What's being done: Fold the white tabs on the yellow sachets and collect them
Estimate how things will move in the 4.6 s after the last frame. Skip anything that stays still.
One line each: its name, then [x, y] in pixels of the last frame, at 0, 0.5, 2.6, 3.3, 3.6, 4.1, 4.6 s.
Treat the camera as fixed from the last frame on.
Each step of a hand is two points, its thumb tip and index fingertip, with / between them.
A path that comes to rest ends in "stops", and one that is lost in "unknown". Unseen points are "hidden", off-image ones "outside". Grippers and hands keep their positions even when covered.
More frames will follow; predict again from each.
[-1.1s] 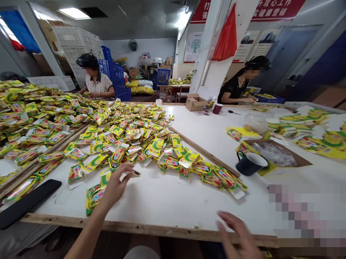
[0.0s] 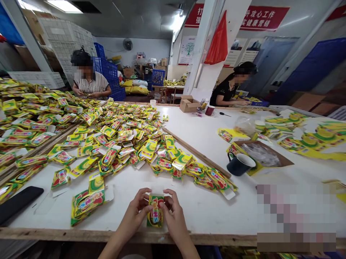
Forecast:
yellow sachet: [89, 203] [89, 203] [87, 202] [151, 214] [155, 216] stops
left hand: [153, 205]/[153, 192] [154, 206]/[154, 202] [106, 202]/[108, 185] [150, 207]/[151, 199] [153, 200]/[155, 194] [157, 200]/[160, 195] [155, 200]/[157, 199]
right hand: [161, 201]/[162, 193] [159, 198]/[160, 201] [178, 218]/[176, 215] [159, 200]/[158, 195] [160, 197]/[159, 202] [160, 197]/[158, 200] [160, 200]/[158, 199]

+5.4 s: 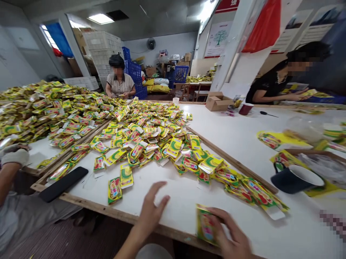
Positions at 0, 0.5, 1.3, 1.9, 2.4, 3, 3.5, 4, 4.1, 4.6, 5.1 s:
yellow sachet: [126, 176] [145, 179] [182, 215] [182, 215] [182, 214] [182, 213] [180, 214] [200, 222] hidden hidden hidden
yellow sachet: [115, 190] [115, 190] [115, 190] [115, 190] [115, 190] [115, 190] [115, 190] [115, 190] [115, 190] [160, 199] [182, 214]
left hand: [164, 192]/[164, 182] [146, 192]/[146, 178] [175, 203]/[175, 194] [178, 202]/[180, 200] [180, 197]/[179, 195] [179, 197]/[180, 198] [179, 203]/[180, 201] [185, 213]/[180, 191] [166, 200]/[160, 182] [164, 196]/[161, 192] [178, 201]/[182, 201]
right hand: [214, 219]/[211, 214] [239, 236]/[235, 230] [186, 207]/[186, 199] [186, 203]/[182, 201] [185, 197]/[183, 198] [185, 202]/[183, 198] [183, 204]/[181, 201] [205, 220]/[203, 213] unknown

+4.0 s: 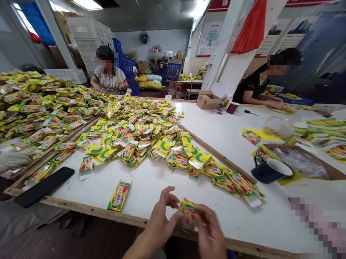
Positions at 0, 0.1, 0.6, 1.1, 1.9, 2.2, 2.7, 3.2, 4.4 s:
yellow sachet: [119, 195] [119, 195] [152, 197] [174, 211] [174, 210] [174, 209] hidden hidden hidden
yellow sachet: hidden hidden [130, 152] [130, 152] [130, 152] [130, 152] [128, 150] [137, 154] [180, 210]
yellow sachet: hidden hidden hidden hidden hidden hidden hidden [110, 166] [114, 175]
left hand: [176, 208]/[171, 187] [157, 197]/[152, 179] [155, 193]/[152, 189] [169, 197]/[173, 197] [171, 192]/[173, 192] [170, 195]/[172, 195] [134, 147]/[134, 142] [139, 153]/[136, 149] [177, 208]/[173, 192]

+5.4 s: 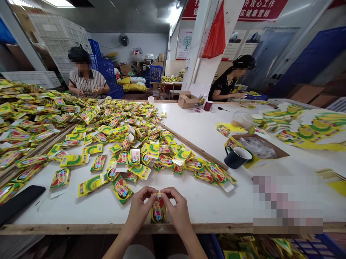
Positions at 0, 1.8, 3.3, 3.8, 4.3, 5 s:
yellow sachet: hidden [125, 185] [156, 209] [172, 211] hidden hidden
yellow sachet: [122, 189] [122, 189] [122, 189] [122, 189] [126, 192] [154, 210]
left hand: [157, 193]/[158, 194] [136, 166]/[129, 156] [154, 192]/[156, 193] [143, 198]/[149, 191] [125, 191]/[120, 184] [152, 202]/[154, 198]
right hand: [163, 193]/[161, 194] [173, 211]/[170, 209] [159, 191]/[158, 194] [180, 205]/[177, 203] unknown

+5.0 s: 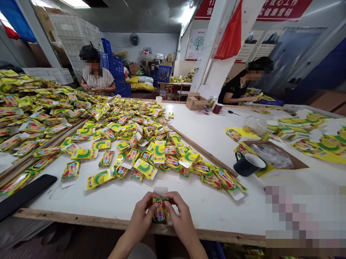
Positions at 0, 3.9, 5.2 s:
yellow sachet: [145, 169] [160, 207] [159, 208]
left hand: [158, 202]/[161, 198] [160, 201]/[158, 192] [160, 192]/[162, 192]
right hand: [167, 200]/[164, 197] [173, 199]/[173, 195] [165, 192]/[163, 195]

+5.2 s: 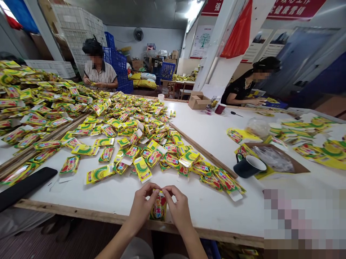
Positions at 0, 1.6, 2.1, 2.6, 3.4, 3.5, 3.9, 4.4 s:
yellow sachet: [142, 169] [142, 169] [142, 168] [139, 174] [156, 205] stops
left hand: [160, 189]/[161, 189] [157, 196]/[162, 193] [142, 185]/[151, 173] [138, 171]/[140, 164] [155, 193]/[157, 191] [155, 192]/[157, 191] [156, 191]/[158, 190] [156, 188]/[157, 188]
right hand: [165, 189]/[162, 192] [164, 197]/[162, 196] unknown

